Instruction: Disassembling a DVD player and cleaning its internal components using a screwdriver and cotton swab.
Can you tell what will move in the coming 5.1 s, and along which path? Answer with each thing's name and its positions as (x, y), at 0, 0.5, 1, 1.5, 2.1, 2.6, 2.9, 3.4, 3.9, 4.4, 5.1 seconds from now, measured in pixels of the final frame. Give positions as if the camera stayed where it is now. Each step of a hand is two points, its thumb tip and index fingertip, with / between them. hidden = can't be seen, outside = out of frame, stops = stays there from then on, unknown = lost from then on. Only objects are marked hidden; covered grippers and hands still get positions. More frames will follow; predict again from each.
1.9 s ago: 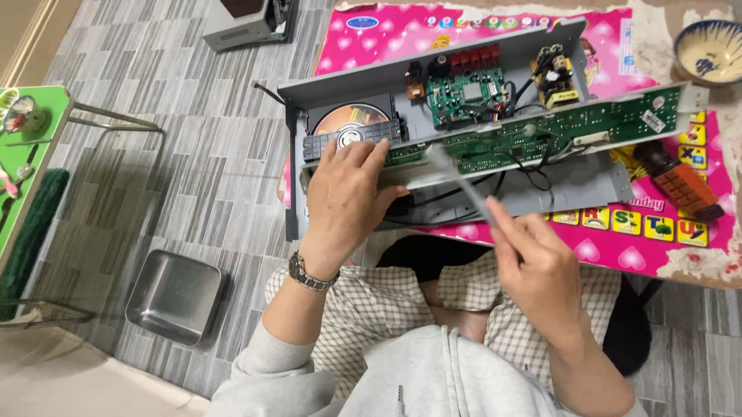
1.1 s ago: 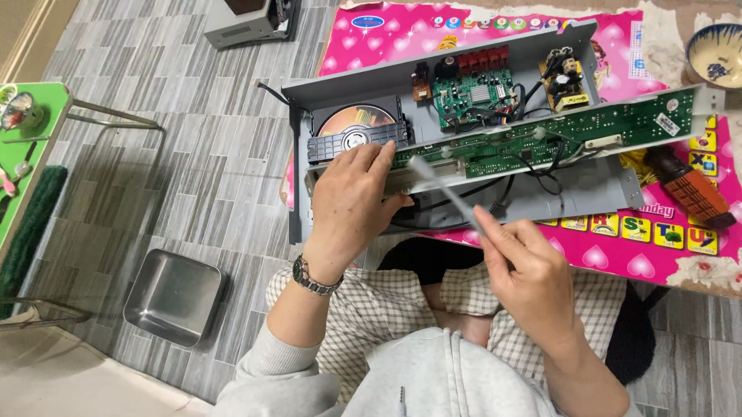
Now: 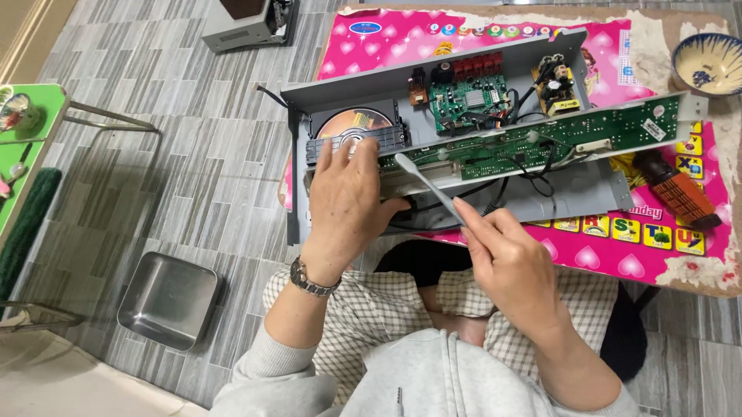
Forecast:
grey-blue toothbrush: (437, 191) (438, 198) (443, 204) (549, 173) (664, 166) outside (735, 73) (719, 42) outside outside outside
DVD player front panel: (507, 153) (499, 163) (486, 169) (492, 158) (484, 151) (484, 151) (452, 152) (447, 158) (455, 180) (459, 191) (483, 198)
left hand: (402, 212)/(376, 145) (377, 213)/(352, 152) (370, 249)/(349, 139) (360, 224)/(326, 144) (349, 241)/(272, 154) (266, 206)/(241, 175) (224, 218)/(258, 193) (223, 214)/(264, 209) (252, 230)/(250, 216) (276, 277)/(237, 227) (336, 256)/(295, 209)
right hand: (469, 231)/(455, 204) (472, 235)/(455, 212) (476, 239)/(464, 210) (560, 228)/(562, 194) (647, 227)/(665, 191) (722, 205)/(728, 184) (700, 104)/(680, 101) (687, 88)/(662, 83) outside/(728, 93) (699, 116)/(735, 131) outside/(732, 115)

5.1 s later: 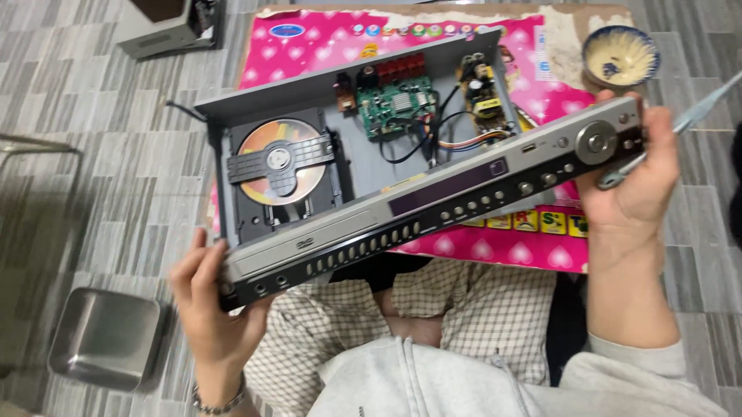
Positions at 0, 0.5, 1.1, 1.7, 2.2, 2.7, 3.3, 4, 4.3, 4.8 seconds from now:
grey-blue toothbrush: (684, 122) (561, 251) (418, 270) (537, 200) (543, 182) (553, 173) (545, 185) (575, 181) (558, 190) (570, 183)
DVD player front panel: (431, 206) (449, 211) (436, 195) (424, 198) (416, 205) (411, 203) stops
left hand: (278, 285)/(223, 243) (289, 278)/(257, 252) (299, 276)/(261, 242) (298, 280)/(253, 251) (299, 284)/(249, 252) (297, 284)/(249, 254) stops
right hand: (665, 117)/(652, 127) (563, 256)/(545, 235) (450, 300)/(441, 272) (533, 251)/(540, 217) (546, 232)/(553, 200) (571, 222)/(570, 189) (575, 226)/(571, 195) (591, 220)/(592, 191) stops

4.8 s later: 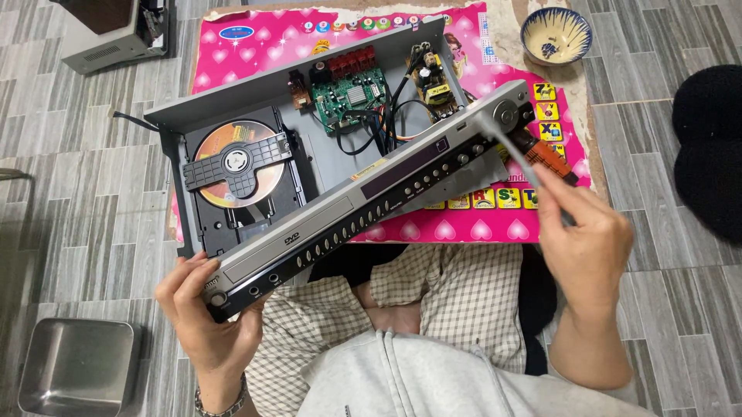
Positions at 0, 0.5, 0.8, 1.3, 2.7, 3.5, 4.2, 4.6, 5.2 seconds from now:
grey-blue toothbrush: (522, 160) (551, 155) (540, 162) (543, 159) (526, 164) (436, 217) (379, 261) (352, 267) (323, 273)
left hand: (268, 288)/(214, 261) (267, 288)/(212, 262) (264, 289)/(210, 263) (260, 290)/(208, 263) (262, 288)/(211, 260) (263, 282)/(213, 254) (268, 282)/(224, 247) (273, 279)/(200, 248) (269, 279)/(189, 253)
right hand: (542, 196)/(539, 168) (563, 194)/(564, 165) (562, 194)/(562, 166) (570, 184)/(570, 161) (545, 195)/(545, 175) (470, 248)/(463, 222) (423, 273)/(407, 254) (390, 286)/(374, 269) (360, 296)/(340, 280)

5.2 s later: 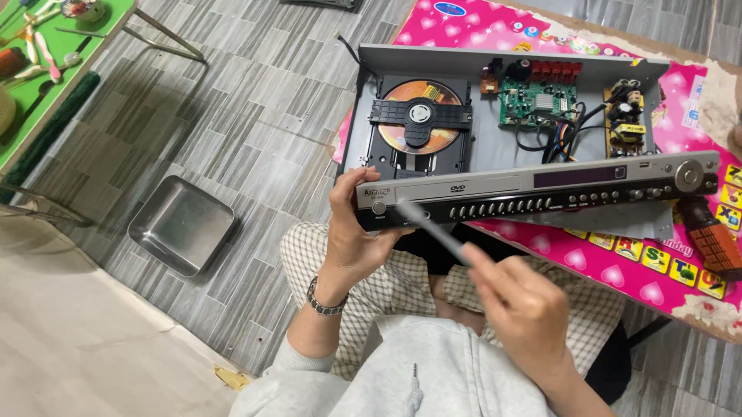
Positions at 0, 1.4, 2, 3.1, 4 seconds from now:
grey-blue toothbrush: (448, 241) (409, 242) (461, 211) (482, 243) (510, 256)
left hand: (404, 224)/(365, 170) (418, 234)/(352, 175) (414, 240)/(325, 180) (416, 235)/(318, 180) (415, 231)/(320, 178)
right hand: (473, 277)/(465, 254) (444, 274)/(430, 248) (478, 247)/(471, 225) (506, 272)/(503, 253) (534, 291)/(535, 268)

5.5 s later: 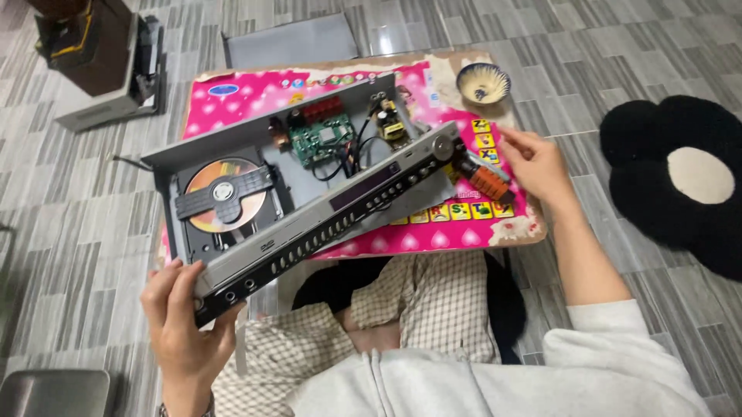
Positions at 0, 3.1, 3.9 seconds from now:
DVD player front panel: (342, 218) (365, 252) (362, 263)
left hand: (240, 297)/(200, 263) (252, 329)/(234, 309) (238, 319)/(192, 321)
right hand: (503, 147)/(501, 129) outside/(192, 409) (492, 210)/(492, 188)

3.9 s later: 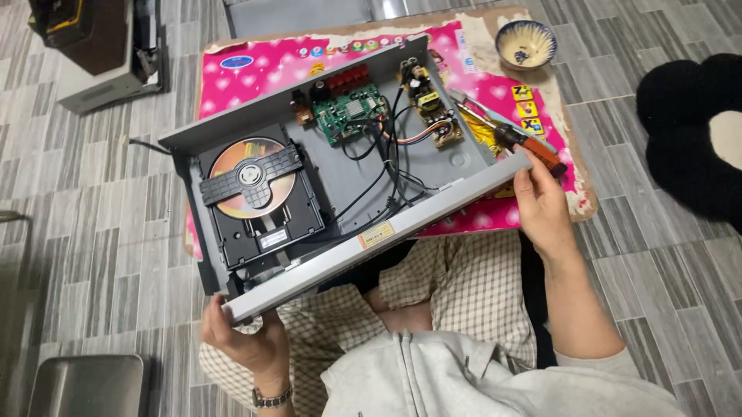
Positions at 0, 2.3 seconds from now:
left hand: (261, 299)/(216, 303) (249, 328)/(209, 306)
right hand: (518, 175)/(516, 152) (529, 192)/(522, 173)

